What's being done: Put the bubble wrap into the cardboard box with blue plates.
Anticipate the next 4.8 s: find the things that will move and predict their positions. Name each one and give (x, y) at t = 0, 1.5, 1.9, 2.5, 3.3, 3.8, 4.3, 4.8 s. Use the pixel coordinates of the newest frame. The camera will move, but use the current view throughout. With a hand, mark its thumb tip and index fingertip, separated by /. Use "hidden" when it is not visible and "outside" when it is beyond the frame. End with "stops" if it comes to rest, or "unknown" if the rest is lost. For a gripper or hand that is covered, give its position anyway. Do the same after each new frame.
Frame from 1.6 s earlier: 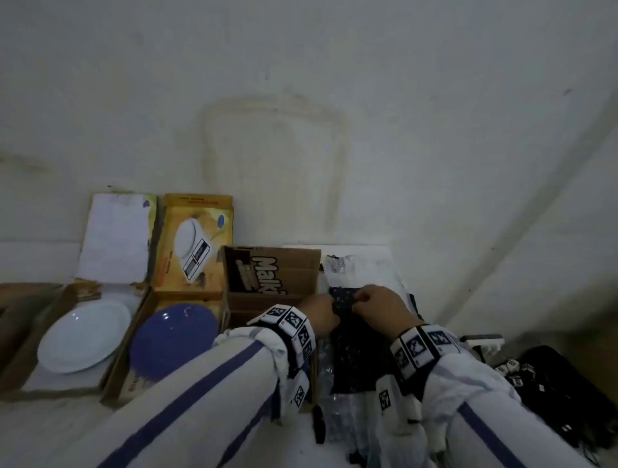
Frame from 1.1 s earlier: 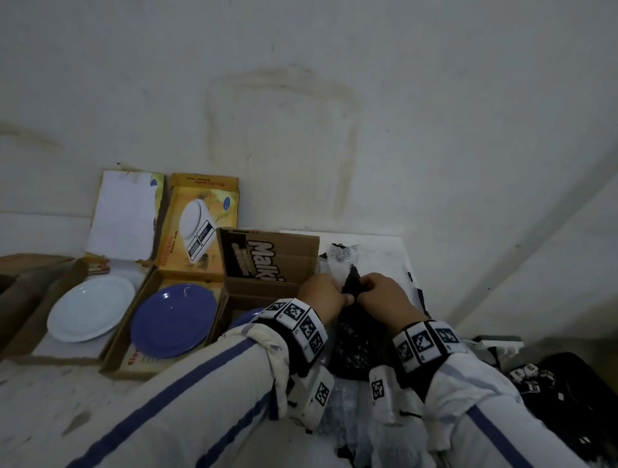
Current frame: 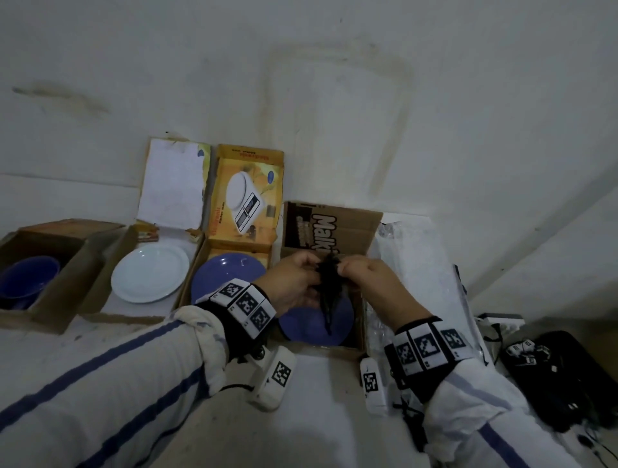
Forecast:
black bubble wrap piece: (329, 287) (334, 338) hidden hidden hidden hidden (348, 337) (348, 337)
small clear bubble wrap piece: (410, 280) (410, 280) (410, 280) (410, 280) (439, 293) (434, 313) (310, 292) (289, 301)
left hand: (327, 277)/(328, 267) (311, 348)/(304, 341) (312, 347)/(304, 340) (316, 348)/(306, 341) (409, 300)/(409, 306) (411, 282)/(389, 229) (312, 264)/(314, 265) (292, 293)/(297, 287)
right hand: (335, 268)/(334, 275) (345, 341)/(347, 332) (340, 341)/(342, 335) (348, 330)/(348, 338) (415, 303)/(412, 284) (403, 277)/(413, 283) (336, 272)/(327, 268) (304, 302)/(292, 256)

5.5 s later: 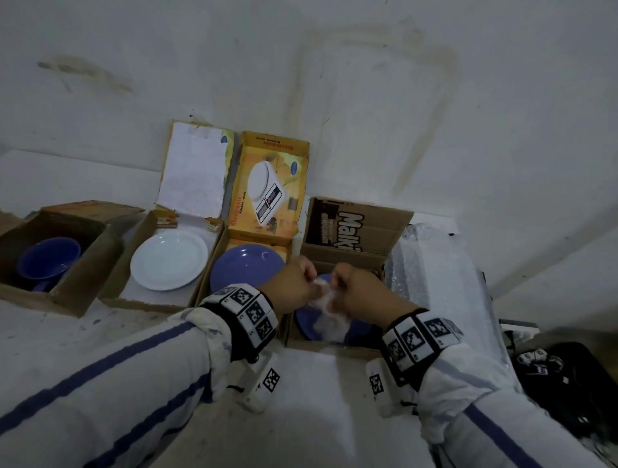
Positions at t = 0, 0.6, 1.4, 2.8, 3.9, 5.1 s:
small clear bubble wrap piece: (329, 311) (354, 293) hidden (366, 285) stops
small clear bubble wrap piece: (449, 285) (449, 285) (449, 285) (433, 303) (450, 335) (323, 292)
left hand: (324, 288)/(316, 278) (297, 299)/(302, 266) (301, 308)/(302, 272) (334, 289)/(331, 278) (446, 258)/(448, 268) (307, 292)/(316, 272)
right hand: (329, 306)/(333, 291) (352, 287)/(350, 283) (351, 294)/(352, 290) (408, 272)/(401, 276) (453, 298)/(436, 252) (320, 298)/(310, 251)

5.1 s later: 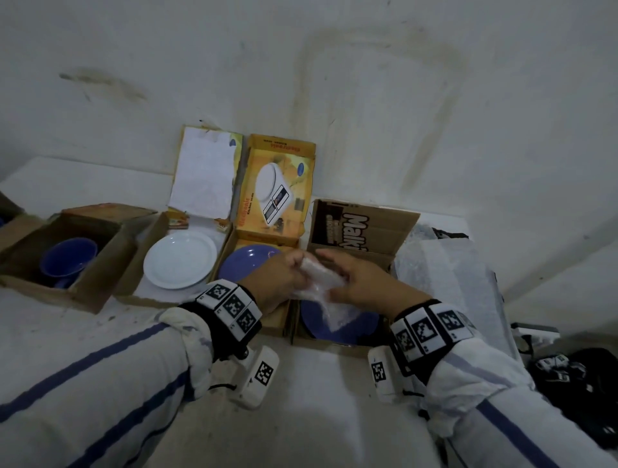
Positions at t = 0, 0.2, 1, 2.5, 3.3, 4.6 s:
small clear bubble wrap piece: (325, 290) (324, 297) (309, 331) hidden (315, 330) (315, 330)
small clear bubble wrap piece: (449, 285) (449, 285) (449, 285) (449, 285) (449, 285) (364, 287)
left hand: (311, 290)/(320, 271) (317, 290)/(314, 275) (295, 307)/(301, 301) (296, 315)/(303, 298) (338, 300)/(344, 295) (371, 277)/(357, 270)
right hand: (324, 296)/(315, 250) (311, 298)/(302, 265) (300, 324)/(307, 329) (303, 328)/(309, 318) (367, 289)/(364, 293) (394, 245)/(383, 242)

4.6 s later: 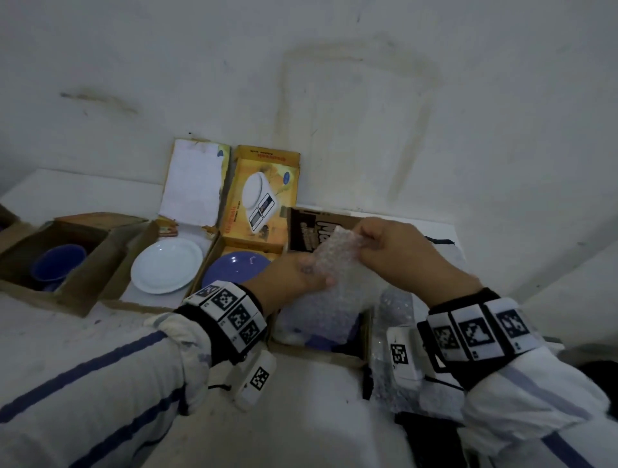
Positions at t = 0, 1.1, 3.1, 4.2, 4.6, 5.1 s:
small clear bubble wrap piece: (326, 288) (296, 278) (290, 278) (309, 281) hidden hidden
clear bubble wrap sheet: hidden (419, 272) (419, 272) (433, 292) (406, 295) (356, 246)
left hand: (340, 280)/(330, 274) (286, 285)/(285, 268) (282, 295)/(282, 281) (408, 317)/(411, 322) (387, 267)/(390, 268) (356, 260)/(343, 208)
right hand: (360, 247)/(350, 245) (317, 277)/(311, 278) (365, 253)/(339, 291) (414, 306)/(414, 290) (425, 282)/(436, 249) (371, 238)/(368, 233)

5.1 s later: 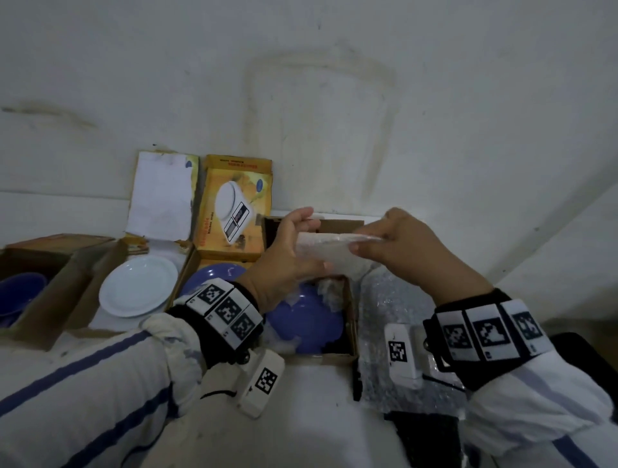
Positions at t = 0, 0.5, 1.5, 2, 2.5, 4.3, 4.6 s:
clear bubble wrap sheet: (333, 254) (295, 241) (290, 310) (292, 308) (298, 303) (297, 300) (302, 299)
left hand: (334, 265)/(318, 215) (304, 274)/(307, 244) (276, 290)/(277, 273) (269, 297)/(278, 287) (287, 325)/(292, 301) (272, 346)/(290, 294) (274, 339)/(290, 294)
right hand: (347, 242)/(344, 237) (322, 194)/(323, 195) (340, 318)/(332, 318) (322, 298)/(320, 292) (311, 319)/(304, 300) unknown

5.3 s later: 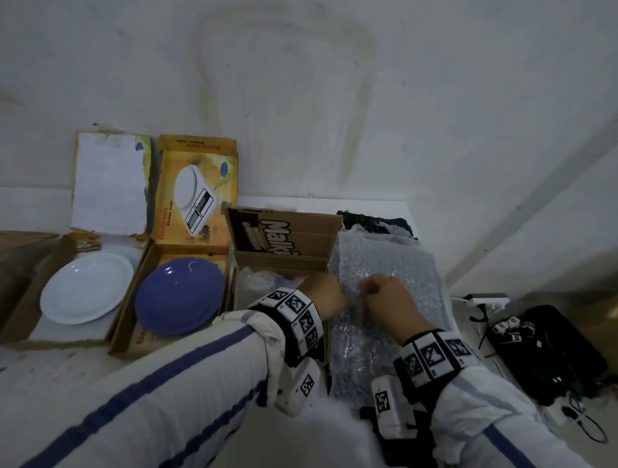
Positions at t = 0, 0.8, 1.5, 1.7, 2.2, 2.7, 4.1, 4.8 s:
large clear bubble wrap sheet: (381, 304) (316, 321) (258, 308) (259, 296) (242, 267) (257, 316) stops
left hand: (348, 299)/(337, 311) (292, 270)/(289, 280) (228, 241)/(228, 250) (219, 257)/(214, 270) (208, 243)/(227, 239) (229, 332)/(233, 298) (238, 339)/(245, 292) (241, 320)/(251, 286)
right hand: (370, 300)/(358, 288) (354, 278)/(352, 275) (322, 300)/(329, 291) (330, 301)/(312, 269) (318, 260)/(319, 265) (291, 334)/(313, 325) (305, 331)/(307, 314) (293, 318)/(296, 294)

